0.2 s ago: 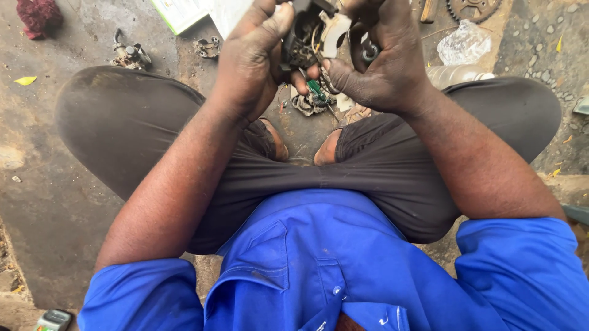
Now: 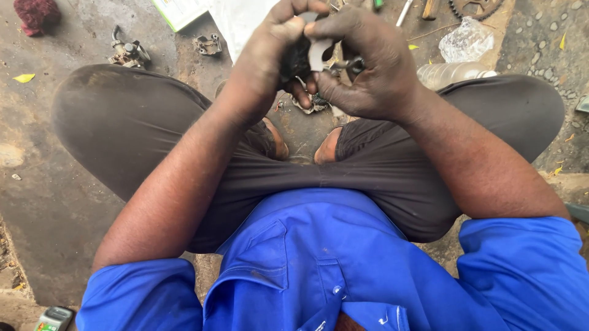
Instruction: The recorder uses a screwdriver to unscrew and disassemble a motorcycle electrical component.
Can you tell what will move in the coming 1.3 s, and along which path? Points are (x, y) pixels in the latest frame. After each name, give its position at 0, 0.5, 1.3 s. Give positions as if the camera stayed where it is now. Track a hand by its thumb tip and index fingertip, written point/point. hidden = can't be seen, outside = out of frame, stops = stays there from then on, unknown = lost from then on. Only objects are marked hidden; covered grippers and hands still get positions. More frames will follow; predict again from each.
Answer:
black motorcycle switch housing with wires: (300, 53) (303, 46) (300, 40)
green-handled screwdriver: (355, 66) (362, 52) (381, 50)
left hand: (294, 12)/(319, 6) (284, 1)/(317, 15) outside
right hand: (318, 70)/(320, 30) (316, 63)/(337, 27) (338, 71)/(357, 40)

